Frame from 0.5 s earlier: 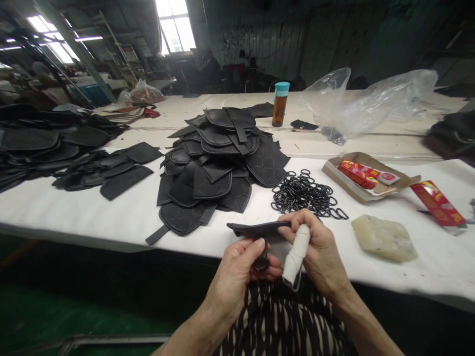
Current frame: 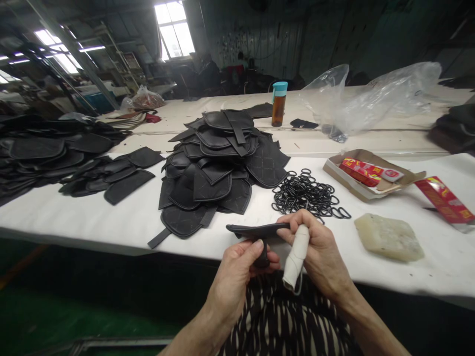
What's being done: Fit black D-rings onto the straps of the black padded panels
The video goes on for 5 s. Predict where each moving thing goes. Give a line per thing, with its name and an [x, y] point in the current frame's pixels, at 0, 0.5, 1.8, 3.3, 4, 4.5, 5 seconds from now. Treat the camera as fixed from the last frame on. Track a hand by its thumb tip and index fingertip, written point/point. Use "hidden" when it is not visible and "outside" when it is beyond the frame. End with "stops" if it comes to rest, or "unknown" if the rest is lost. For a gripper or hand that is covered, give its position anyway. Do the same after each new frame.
white-handled awl: [296, 256] [294, 257] [288, 234] [474, 292] outside [470, 263] [441, 273]
black padded panel with strap: [258, 232] [256, 232] [259, 208] [272, 220] [265, 215] [264, 216] [269, 222]
black D-ring: [261, 265] [259, 266] [252, 232] [268, 238] [265, 233] [264, 233] [268, 238]
left hand: [264, 241]/[271, 252] [265, 242]/[270, 250] [257, 212]/[261, 219] [269, 220]/[271, 226] [264, 224]/[272, 222] stops
right hand: [280, 231]/[295, 237] [279, 231]/[292, 237] [285, 218]/[295, 224] [405, 259]/[413, 266] [429, 232]/[431, 254] [412, 229]/[416, 249] [390, 245]/[388, 257]

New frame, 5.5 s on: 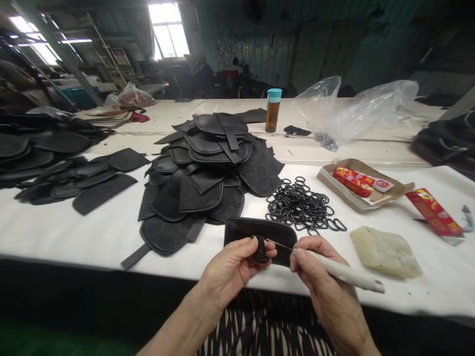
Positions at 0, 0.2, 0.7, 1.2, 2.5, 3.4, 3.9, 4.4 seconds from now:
white-handled awl: [338, 270] [331, 266] [318, 263] [358, 288] hidden hidden hidden hidden
black padded panel with strap: [260, 238] [260, 239] [260, 236] [261, 238] [251, 234] [68, 171] stops
black padded panel with strap: [166, 233] [166, 233] [166, 233] [166, 233] [166, 233] [172, 239] [191, 235] [249, 243]
black D-ring: [261, 260] [262, 261] [260, 259] [256, 258] [242, 265] hidden hidden hidden
left hand: [261, 241]/[269, 244] [261, 241]/[270, 245] [260, 240]/[268, 244] [257, 238]/[261, 245] [237, 243]/[247, 252] [166, 254]/[165, 234] [185, 252]/[198, 229] [228, 258]/[239, 250]
right hand: [297, 253]/[297, 258] [293, 251]/[292, 255] [283, 251]/[283, 254] [301, 262]/[306, 266] unknown

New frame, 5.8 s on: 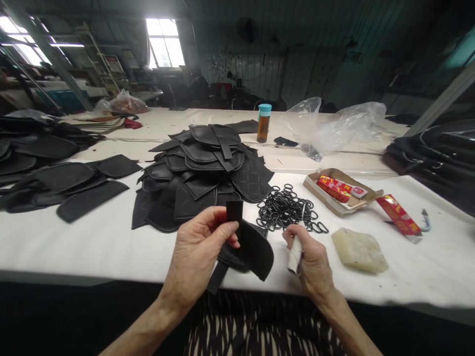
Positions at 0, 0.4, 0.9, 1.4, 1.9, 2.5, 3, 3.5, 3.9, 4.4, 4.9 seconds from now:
white-handled awl: [296, 251] [265, 229] [268, 228] [291, 239] [282, 256] [279, 248] [277, 246] [271, 257] [269, 259] [267, 263] [274, 253]
black padded panel with strap: [249, 245] [249, 273] [245, 271] [259, 296] [255, 296] [254, 293] [255, 294] [253, 290] [251, 277] [248, 277] [254, 277]
black D-ring: hidden hidden hidden [274, 235] [266, 231] [260, 229] [261, 228] [259, 230] [257, 230] [253, 238] [252, 244]
left hand: [238, 222]/[238, 221] [246, 233]/[245, 237] [244, 231]/[243, 235] [261, 243]/[257, 245] [259, 245]/[256, 248] [257, 244]/[265, 245] [257, 241]/[261, 249] [255, 242]/[259, 242] [253, 247]/[254, 231] [251, 244]/[255, 234] [251, 247]/[254, 239]
right hand: [289, 241]/[285, 235] [267, 224]/[261, 226] [279, 228]/[264, 223] [284, 230]/[284, 226] [277, 244]/[271, 237] [270, 235]/[270, 232] [272, 234]/[269, 228] [273, 245]/[261, 240] [270, 243]/[260, 241] [266, 248]/[257, 247] [256, 244]/[266, 237]

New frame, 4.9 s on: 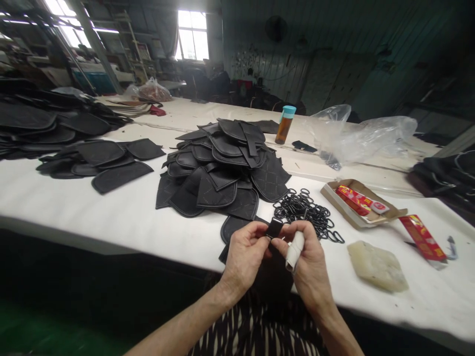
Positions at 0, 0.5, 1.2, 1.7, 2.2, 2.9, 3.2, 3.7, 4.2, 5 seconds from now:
white-handled awl: [295, 250] [315, 236] [295, 316] [283, 279] [284, 273] [282, 272] [287, 279] [300, 248] [299, 247] [393, 283]
black padded panel with strap: [273, 269] [281, 259] [264, 252] [264, 249] [261, 248] [261, 247] [261, 246] [262, 248] [265, 246] [269, 245]
black D-ring: [272, 238] hidden hidden hidden hidden hidden hidden [261, 268] [261, 268] [263, 264]
left hand: [271, 241]/[274, 234] [270, 241]/[268, 250] [271, 251]/[273, 256] [264, 243]/[271, 255] [272, 253]/[280, 268] [271, 249]/[280, 267] [268, 245]/[278, 257] [265, 245]/[273, 257] [268, 243]/[273, 255] [270, 242]/[274, 250]
right hand: [278, 239]/[287, 234] [290, 226]/[300, 224] [283, 281]/[273, 279] [278, 260]/[279, 256] [277, 256]/[281, 254] [275, 256]/[280, 257] [282, 259]/[284, 257] [282, 234]/[291, 235] [283, 233]/[291, 235] [358, 261]/[346, 249]

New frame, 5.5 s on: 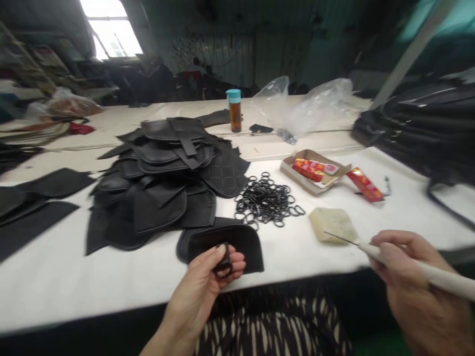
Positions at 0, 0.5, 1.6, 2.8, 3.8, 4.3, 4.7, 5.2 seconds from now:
white-handled awl: [372, 252] [411, 246] [354, 251] [273, 258] [313, 277] [330, 283] [321, 274] [312, 266]
black padded panel with strap: [226, 247] [226, 233] [230, 242] [223, 243] [222, 249] [220, 252] [103, 202] outside
black D-ring: [223, 270] [225, 255] [231, 263] [226, 265] [221, 270] [221, 272] [106, 226] hidden
left hand: [226, 251]/[232, 251] [227, 246]/[233, 238] [228, 247]/[236, 246] [224, 249]/[233, 249] [221, 246]/[228, 254] [221, 250]/[229, 257] [90, 217]/[107, 202] [190, 293]/[216, 278]

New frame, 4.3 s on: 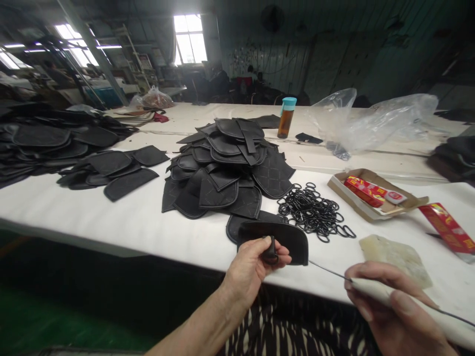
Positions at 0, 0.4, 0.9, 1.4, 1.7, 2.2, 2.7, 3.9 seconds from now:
white-handled awl: [408, 308] [392, 297] [376, 287] [297, 238] [301, 234] [299, 236] [299, 234] [311, 241]
black padded panel with strap: [273, 240] [198, 173] [125, 159] stops
black padded panel with strap: [251, 220] [251, 220] [251, 220] [258, 232] [258, 233] [256, 270] [251, 265] [268, 282]
black D-ring: [270, 258] [194, 192] hidden hidden hidden hidden hidden hidden
left hand: [271, 239]/[280, 247] [186, 182]/[198, 174] [244, 265]/[267, 261] [233, 262]/[256, 258] [235, 251]/[257, 256] [255, 231]/[260, 235] [260, 232]/[266, 234] [276, 242]/[279, 250]

